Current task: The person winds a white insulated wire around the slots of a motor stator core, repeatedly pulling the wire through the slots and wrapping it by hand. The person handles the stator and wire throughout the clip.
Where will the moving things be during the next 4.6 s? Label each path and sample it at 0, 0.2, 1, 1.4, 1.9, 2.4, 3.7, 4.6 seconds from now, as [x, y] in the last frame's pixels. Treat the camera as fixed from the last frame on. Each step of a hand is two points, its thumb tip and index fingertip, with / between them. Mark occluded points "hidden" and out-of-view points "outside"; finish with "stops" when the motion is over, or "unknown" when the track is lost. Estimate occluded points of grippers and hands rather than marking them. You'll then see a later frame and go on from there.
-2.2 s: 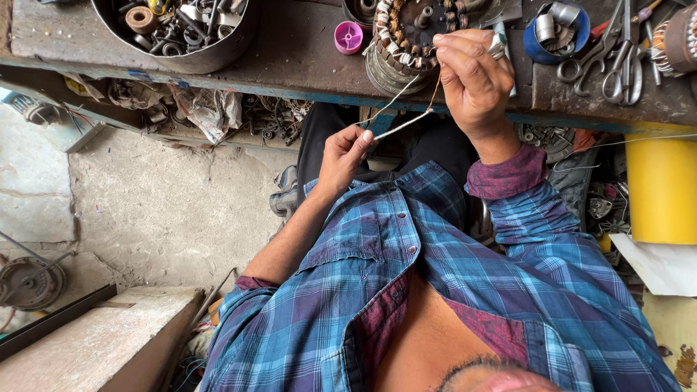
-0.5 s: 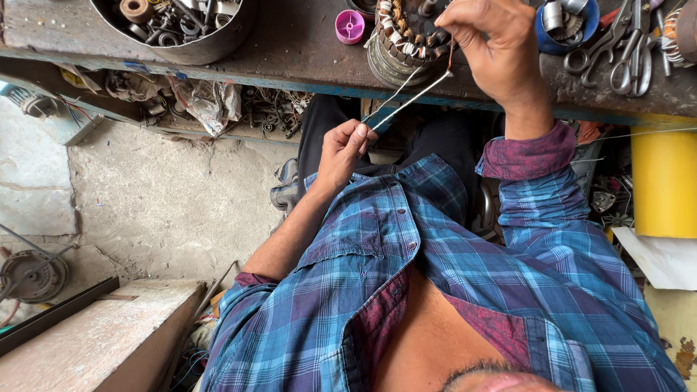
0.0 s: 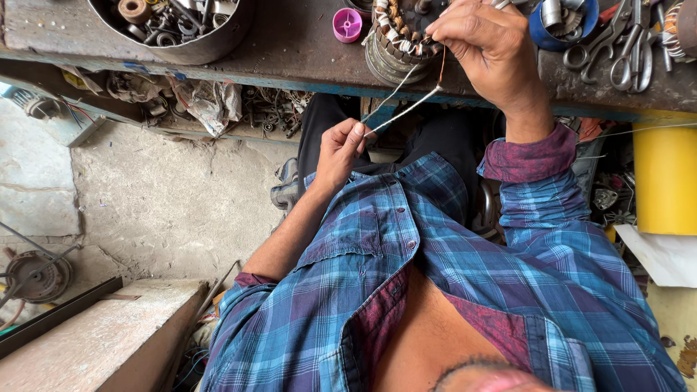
white cord with copper wire tip: [394, 118] [394, 118] [380, 105] [396, 128] [413, 87] [421, 116] [415, 27] [383, 35]
left hand: [361, 126]/[373, 140] [361, 126]/[373, 141] [358, 125]/[371, 139] [354, 122]/[367, 135] [402, 87]/[392, 73] [423, 58]/[411, 47] [418, 40]/[409, 42] [390, 16]/[383, 18]
right hand: [436, 38]/[439, 39] [440, 42]/[436, 44] [427, 23]/[425, 20] [439, 30]/[435, 34] [421, 40]/[422, 42] [431, 35]/[432, 34] [420, 31]/[424, 35] [403, 52]/[407, 49]

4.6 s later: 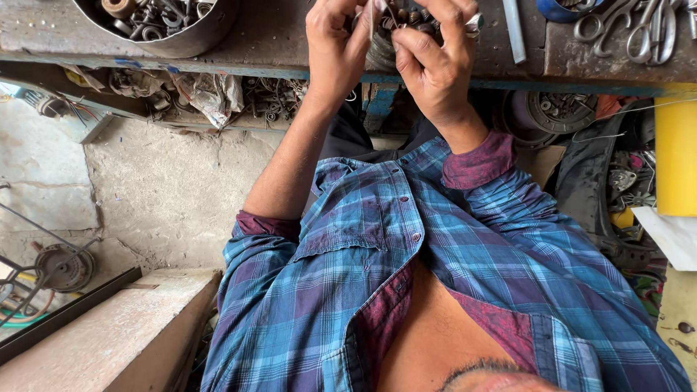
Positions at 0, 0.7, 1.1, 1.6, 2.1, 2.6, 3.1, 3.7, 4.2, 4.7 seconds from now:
white cord with copper wire tip: [370, 22] [381, 25] [404, 84] [433, 91] [441, 107] [429, 122] [432, 104] [442, 112] [441, 116] [442, 126]
motor stator with partly laced copper coils: [396, 17] [407, 22] [419, 23] [417, 19] [417, 19] [417, 19] [412, 33] [413, 33] [419, 31] [425, 31]
left hand: [377, 1]/[370, 3] [400, 26]/[384, 6] [396, 31]/[390, 11] [380, 40]/[368, 32] [404, 73]/[400, 63] [393, 47]/[384, 49] [392, 20]/[392, 17] [393, 43]/[402, 28] [400, 41]/[403, 25] [411, 50]/[410, 25]
right hand: [394, 39]/[398, 36] [397, 84]/[403, 84] [412, 140]/[417, 139] [485, 155]/[485, 153] [533, 210]/[537, 211] [467, 119]/[469, 113] [466, 148]/[471, 170] [482, 151]/[485, 175] [481, 154]/[480, 178] [512, 151]/[505, 153]

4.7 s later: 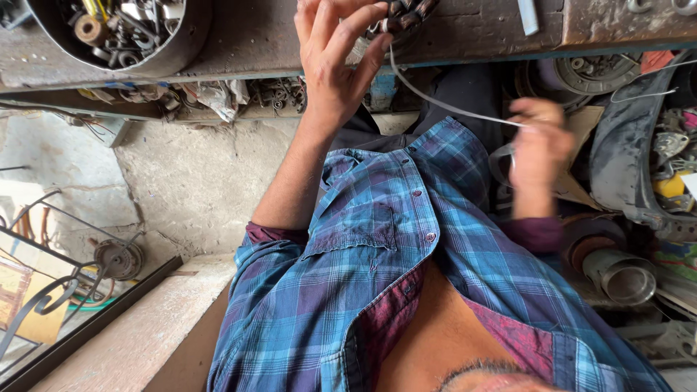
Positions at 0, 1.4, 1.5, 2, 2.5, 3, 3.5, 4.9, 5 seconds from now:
white cord with copper wire tip: [446, 106] [452, 113] [451, 116] [441, 91] [446, 103] [461, 116] [424, 142] [405, 101] [412, 98]
motor stator with partly laced copper coils: [399, 13] [390, 12] [392, 12] [386, 11] [392, 14] [387, 14] [371, 7] stops
left hand: [387, 36]/[380, 9] [392, 35]/[396, 16] [391, 34]/[392, 19] [390, 33]/[395, 11] [394, 36]/[386, 12] [389, 47]/[395, 22] [397, 72]/[396, 49] [451, 132]/[436, 146] [391, 97]/[393, 108]
right hand: [528, 127]/[520, 131] [535, 182]/[545, 203] [523, 156]/[528, 179] [461, 154]/[458, 149] [471, 173]/[470, 188] [539, 265]/[525, 251] [468, 169]/[460, 164] [459, 115]/[459, 106] [468, 120]/[467, 111]

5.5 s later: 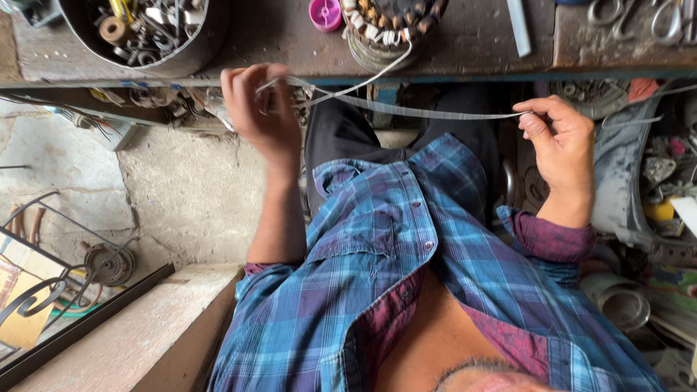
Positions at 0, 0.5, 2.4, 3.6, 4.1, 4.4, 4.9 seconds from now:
white cord with copper wire tip: [365, 102] [363, 117] [401, 57] [378, 88] [369, 115] [377, 106] [370, 66]
left hand: [268, 59]/[267, 79] [440, 136]/[451, 132] unknown
right hand: [522, 117]/[519, 112] [447, 136]/[448, 133] outside/[478, 6] outside outside outside [429, 12]/[445, 13]

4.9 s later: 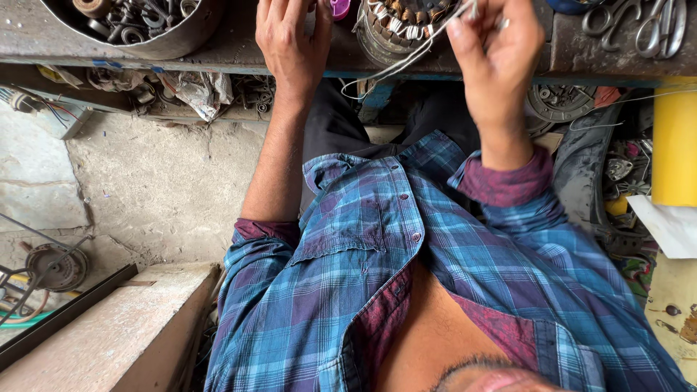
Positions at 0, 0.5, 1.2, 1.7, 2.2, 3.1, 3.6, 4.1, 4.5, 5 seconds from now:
white cord with copper wire tip: [387, 73] [402, 84] [406, 75] [382, 81] [403, 47] [453, 88] [475, 102] [468, 113] [462, 123] [439, 143]
motor stator with partly laced copper coils: [404, 17] [404, 17] [404, 17] [404, 17] [404, 17] [404, 17] [404, 17] outside [425, 4] [417, 2]
left hand: outside [401, 85]/[386, 69] [414, 133]/[423, 116] [422, 27]/outside outside [497, 147]/[563, 48] outside [427, 36]/[437, 23] [407, 42]/[425, 26] [414, 49]/[411, 37]
right hand: [451, 26]/[464, 27] [431, 58]/[419, 61] [442, 65]/[438, 76] [478, 136]/[478, 143] [530, 160]/[534, 158] [439, 127]/[445, 108] [489, 138]/[479, 151] [515, 158]/[508, 170] [529, 162]/[515, 175] [508, 159]/[524, 145]

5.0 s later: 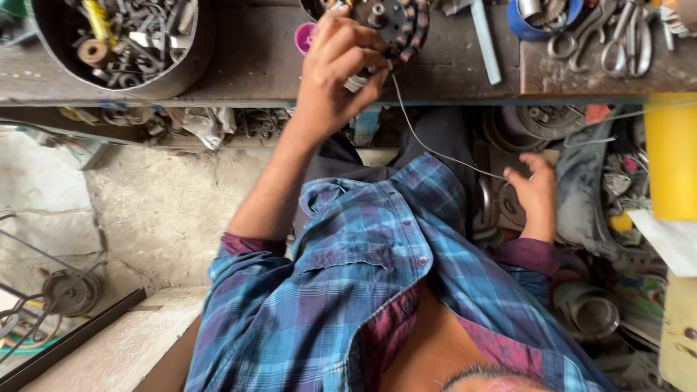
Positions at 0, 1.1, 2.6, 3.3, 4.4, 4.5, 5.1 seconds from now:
white cord with copper wire tip: [436, 152] [415, 100] [462, 99] [430, 141] [411, 159] [424, 108] [380, 137]
left hand: [385, 69]/[379, 59] [385, 70]/[391, 53] [435, 146]/[432, 128] [397, 91]/[411, 70] [405, 148]/[409, 121] [431, 158]/[427, 143] [337, 136]/[327, 144]
right hand: [505, 165]/[521, 150] [436, 143]/[421, 137] [466, 157]/[454, 96] [436, 180]/[416, 185] [448, 153]/[444, 153] [430, 152]/[427, 152] [497, 143]/[490, 143]

